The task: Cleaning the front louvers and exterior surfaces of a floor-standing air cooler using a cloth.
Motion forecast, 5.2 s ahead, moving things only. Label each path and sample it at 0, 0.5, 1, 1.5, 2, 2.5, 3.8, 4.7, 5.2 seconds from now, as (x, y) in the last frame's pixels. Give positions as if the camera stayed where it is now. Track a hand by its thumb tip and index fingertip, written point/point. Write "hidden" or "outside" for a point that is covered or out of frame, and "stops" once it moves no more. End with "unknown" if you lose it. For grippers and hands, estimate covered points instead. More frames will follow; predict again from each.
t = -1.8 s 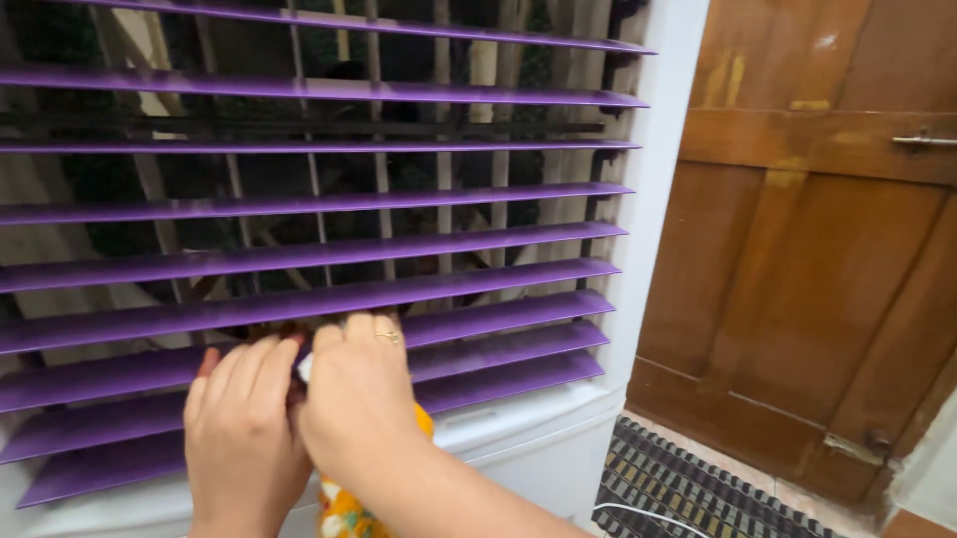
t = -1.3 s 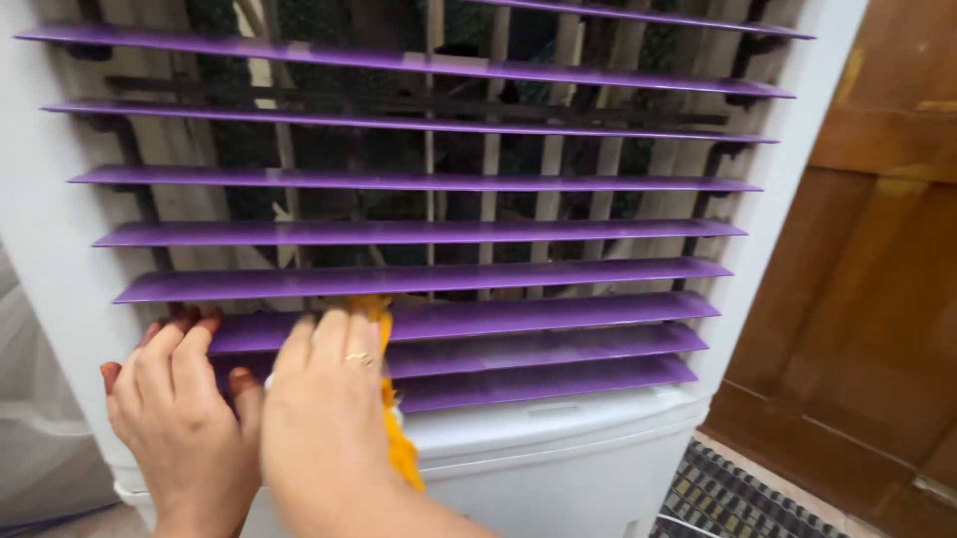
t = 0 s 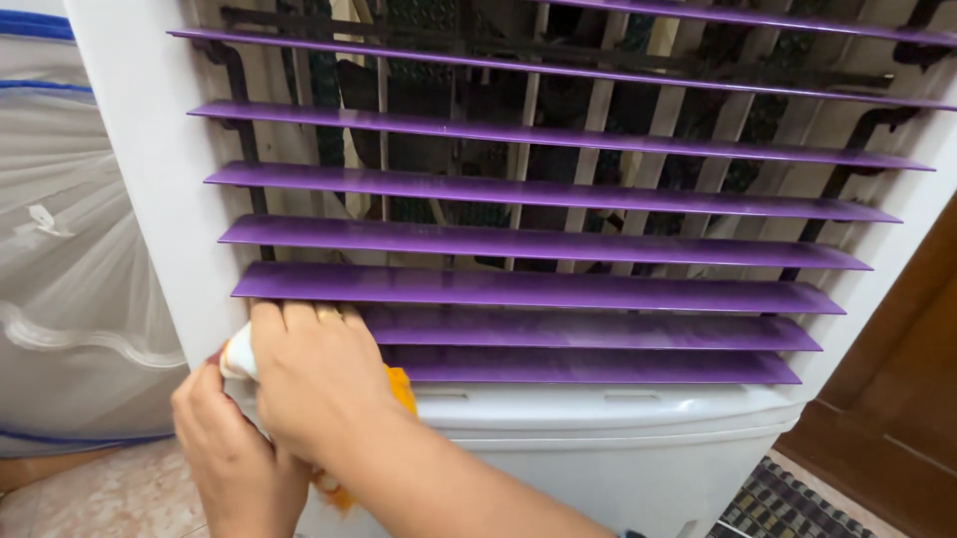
orange and white patterned cloth: (336, 392) (367, 376) (371, 391) (430, 393) (548, 384) (633, 384) (802, 402) (836, 379) (762, 408)
left hand: (294, 390)/(218, 352) (272, 399)/(240, 337) (323, 372)/(292, 322) (379, 366)/(358, 320) (455, 359)/(446, 310) (506, 347)/(495, 311) (714, 362)/(716, 322) (757, 361)/(763, 318) (703, 391)/(710, 363)
right hand: (269, 366)/(270, 328) (328, 374)/(324, 319) (324, 379)/(318, 318) (376, 363)/(380, 337) (473, 363)/(476, 318) (585, 373)/(580, 326) (795, 371)/(784, 326) (815, 362)/(832, 324) (746, 429)/(760, 366)

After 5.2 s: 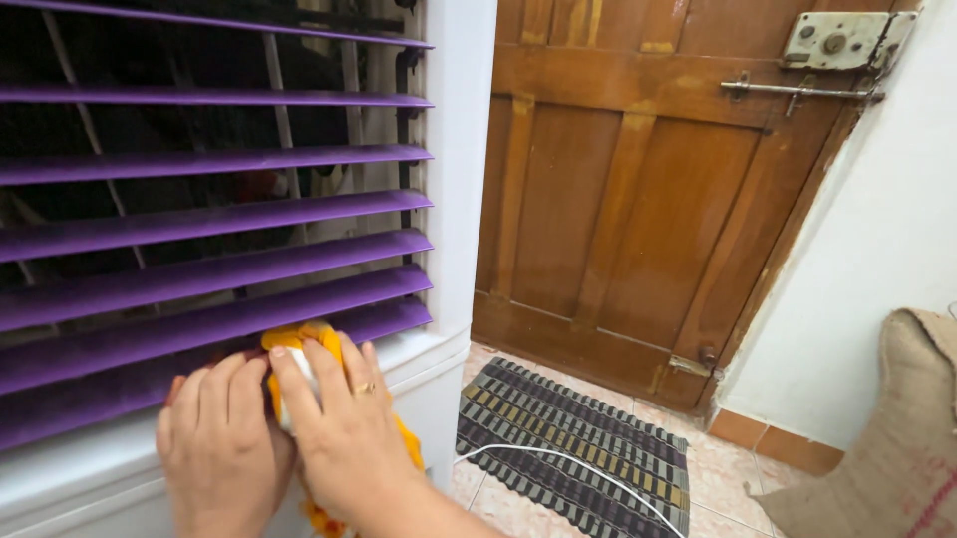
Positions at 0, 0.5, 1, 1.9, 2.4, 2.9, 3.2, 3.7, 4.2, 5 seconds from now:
orange and white patterned cloth: (307, 389) (376, 441) (434, 368) outside outside outside outside outside outside (60, 518)
left hand: (265, 390)/(260, 358) (265, 383)/(259, 364) (256, 375)/(254, 357) outside outside outside outside outside outside (47, 532)/outside
right hand: (306, 415)/(283, 348) (352, 366)/(350, 344) (391, 344)/(377, 323) outside outside outside outside outside outside (81, 504)/(43, 440)

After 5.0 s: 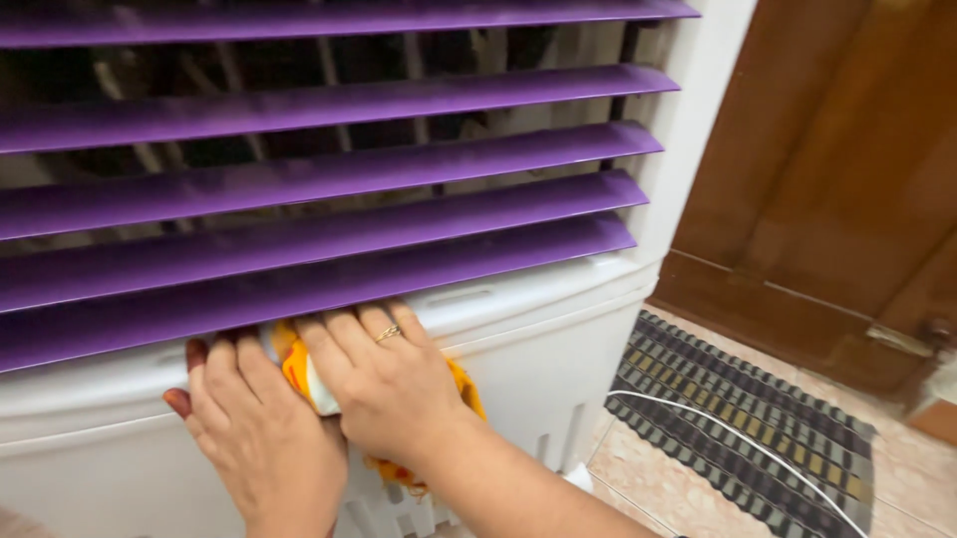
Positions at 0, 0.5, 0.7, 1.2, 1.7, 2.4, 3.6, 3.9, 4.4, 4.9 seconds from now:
orange and white patterned cloth: (321, 381) (464, 370) (508, 358) (596, 323) (589, 312) (613, 334) (564, 445) (608, 410) (568, 460) (627, 395)
left hand: (299, 390)/(244, 333) (445, 369)/(413, 327) (472, 353)/(445, 317) (496, 344)/(497, 295) (550, 364)/(540, 314) (528, 414)/(532, 360) (527, 454)/(545, 403) (512, 427)/(527, 399) (521, 446)/(545, 409) (510, 429)/(529, 397)
right hand: (333, 372)/(306, 310) (468, 358)/(450, 312) (510, 349)/(497, 300) (603, 311)/(601, 261) (580, 323)/(598, 275) (595, 337)/(634, 315) (615, 416)/(607, 415) (601, 385)/(629, 372) (598, 431)/(617, 435) (597, 362)/(636, 333)

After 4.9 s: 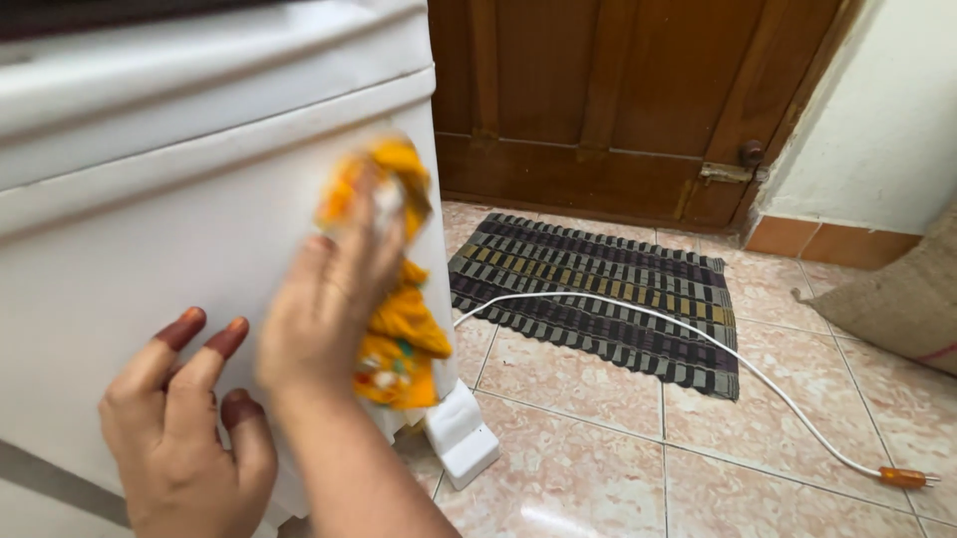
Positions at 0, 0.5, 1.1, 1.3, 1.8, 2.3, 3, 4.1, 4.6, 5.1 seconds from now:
orange and white patterned cloth: (389, 276) (282, 204) (349, 309) (214, 240) (292, 340) (326, 407) (340, 180) outside outside outside
left hand: (228, 400)/(232, 334) (217, 376)/(165, 314) (148, 418)/(132, 324) (93, 391)/(17, 317) outside outside outside outside unknown
right hand: (321, 238)/(369, 175) (161, 202)/(186, 76) (295, 304)/(352, 258) (110, 258)/(124, 136) (221, 329)/(278, 246) (280, 411)/(344, 341) (303, 185)/(352, 119) outside outside outside

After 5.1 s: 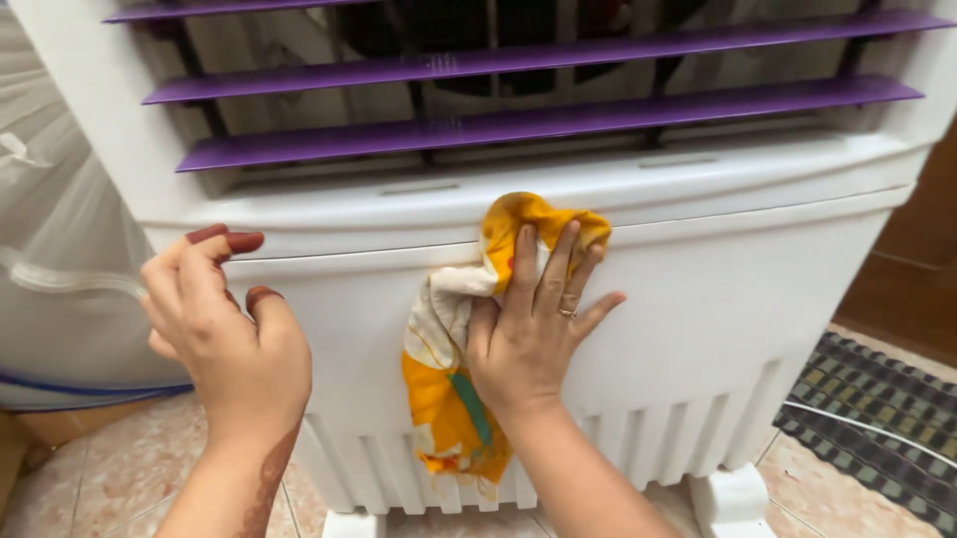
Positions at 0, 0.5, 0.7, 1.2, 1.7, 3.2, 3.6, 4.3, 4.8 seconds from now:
orange and white patterned cloth: (471, 314) (276, 366) (314, 368) (278, 465) (271, 455) (298, 459) outside (363, 517) (377, 468)
left hand: (257, 303)/(252, 248) (81, 322)/(44, 280) (41, 334)/outside (158, 321)/(137, 306) (211, 322)/(221, 298) (222, 318)/(199, 296) (201, 308)/(192, 289) (215, 318)/(178, 308) (273, 357)/(219, 386)
right hand: (486, 296)/(532, 229) (252, 363)/(224, 298) (303, 350)/(280, 289) (242, 463)/(201, 424) (260, 440)/(230, 401) (293, 438)/(271, 402) (351, 526)/(309, 498) (382, 529)/(340, 500) (398, 456)/(369, 428)

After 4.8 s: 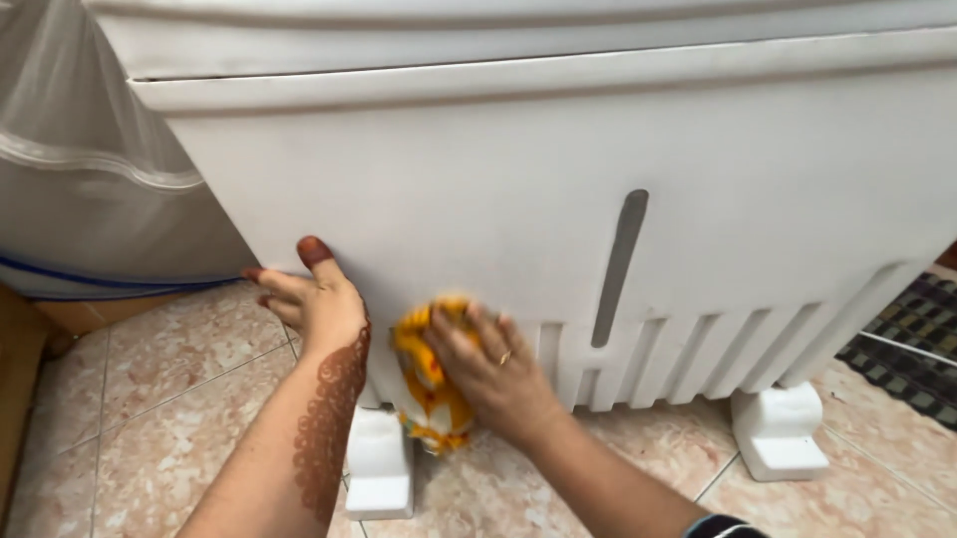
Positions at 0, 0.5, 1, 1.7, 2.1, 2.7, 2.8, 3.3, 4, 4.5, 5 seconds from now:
orange and white patterned cloth: (434, 371) (505, 297) (505, 367) (580, 379) (640, 303) (621, 393) (623, 344) (627, 411) (656, 411) (681, 400) (831, 325)
left hand: (308, 239)/(246, 274) (370, 266)/(306, 308) (467, 318)/(366, 306) (536, 325)/(442, 311) (570, 317)/(478, 327) (565, 345)/(488, 329) (555, 348)/(487, 332) (576, 348)/(503, 343) (589, 343)/(580, 357) (640, 349)/(655, 351) (656, 346)/(657, 373)
right hand: (456, 361)/(425, 326) (535, 290)/(501, 241) (545, 403)/(496, 366) (595, 403)/(559, 372) (612, 321)/(628, 263) (620, 416)/(606, 390) (629, 365)/(618, 331) (629, 435)/(614, 409) (664, 434)/(661, 395) (666, 416)/(676, 370) (796, 316)/(885, 285)

